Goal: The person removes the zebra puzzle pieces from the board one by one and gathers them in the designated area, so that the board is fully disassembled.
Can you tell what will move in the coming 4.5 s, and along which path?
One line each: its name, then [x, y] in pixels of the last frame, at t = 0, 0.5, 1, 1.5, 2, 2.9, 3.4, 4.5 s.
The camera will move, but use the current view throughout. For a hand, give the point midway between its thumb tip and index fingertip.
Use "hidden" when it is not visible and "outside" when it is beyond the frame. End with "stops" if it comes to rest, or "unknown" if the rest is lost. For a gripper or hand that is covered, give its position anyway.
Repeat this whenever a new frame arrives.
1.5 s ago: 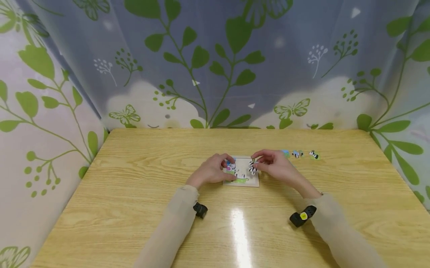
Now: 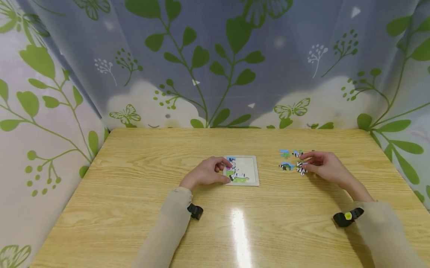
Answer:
puzzle piece with zebra legs on grass: [242, 179] [242, 179] [242, 179] [242, 179] [242, 179] [240, 179] [240, 178] [253, 175]
right hand: [296, 161] [298, 159] [290, 161] [269, 167] [253, 170] [243, 176] [243, 176] [256, 171]

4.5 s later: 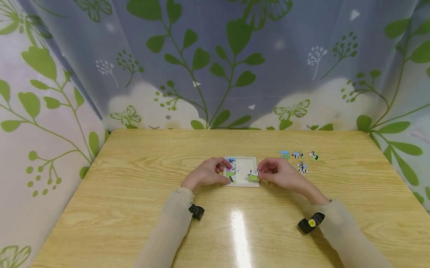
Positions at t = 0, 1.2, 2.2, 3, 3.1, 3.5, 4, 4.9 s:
puzzle piece with zebra legs on grass: [253, 176] [294, 170] [317, 169] stops
left hand: [230, 174] [230, 173] [230, 173] [230, 173] [229, 171] [226, 163] stops
right hand: [256, 172] [295, 166] [316, 163] [312, 162] [307, 162] [283, 161] [257, 160] [236, 164]

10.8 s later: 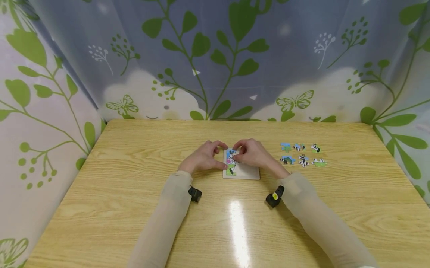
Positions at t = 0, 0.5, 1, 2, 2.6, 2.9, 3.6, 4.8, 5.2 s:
blue corner puzzle piece with zebra ear: [232, 153] [233, 154] [252, 154] [290, 175] stops
right hand: [232, 153] [235, 150] [254, 151] [290, 170] [285, 167] [270, 162] [239, 159] [235, 159] [235, 159]

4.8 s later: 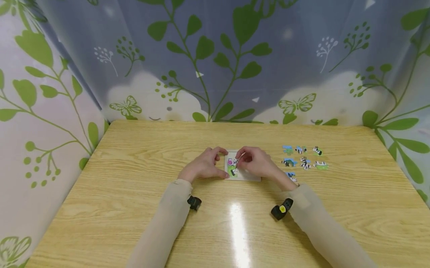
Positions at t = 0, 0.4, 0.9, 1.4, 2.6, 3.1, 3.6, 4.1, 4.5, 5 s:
puzzle piece with pink zebra muzzle: [232, 162] [232, 162] [235, 159] [258, 159] [305, 176] [307, 177] stops
right hand: [237, 161] [237, 160] [240, 158] [260, 157] [305, 171] [307, 173] [301, 167] [274, 161] [253, 164] [239, 166]

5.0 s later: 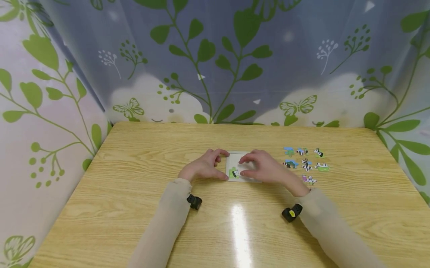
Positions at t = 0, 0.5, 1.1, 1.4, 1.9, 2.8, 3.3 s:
green corner puzzle piece with zebra hoof: [234, 173] [234, 173] [234, 174] [234, 173] [246, 169] [286, 166] [305, 171]
right hand: [240, 167] [234, 170] [234, 170] [237, 168] [249, 162] [286, 160] [303, 164]

